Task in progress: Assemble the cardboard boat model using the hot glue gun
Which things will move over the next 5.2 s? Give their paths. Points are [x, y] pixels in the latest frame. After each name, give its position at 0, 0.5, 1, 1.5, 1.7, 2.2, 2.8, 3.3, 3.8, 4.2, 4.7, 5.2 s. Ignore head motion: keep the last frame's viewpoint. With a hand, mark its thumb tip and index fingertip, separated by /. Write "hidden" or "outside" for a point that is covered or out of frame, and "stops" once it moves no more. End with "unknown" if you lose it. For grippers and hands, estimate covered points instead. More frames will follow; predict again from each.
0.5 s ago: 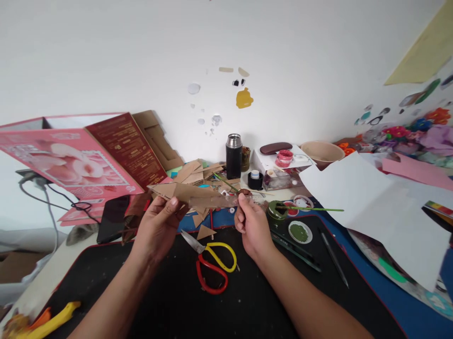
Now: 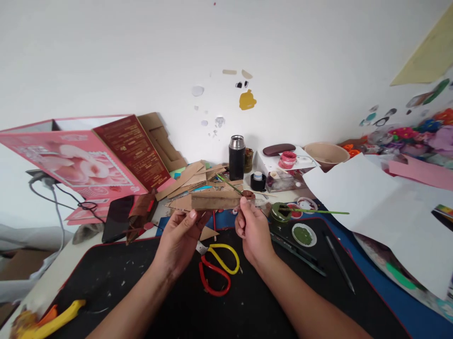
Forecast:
pointed brown cardboard boat piece: [205, 200] [203, 202] [203, 202] [203, 201] [205, 201] [205, 202] [206, 202] [199, 197] stops
left hand: [198, 210]/[194, 213] [194, 206]/[194, 208] [192, 207]/[192, 204] [191, 206]/[191, 210] [192, 206]/[191, 210] [192, 206]/[193, 209] [193, 206]/[194, 209] [184, 198]/[183, 199] [180, 197]/[177, 204] stops

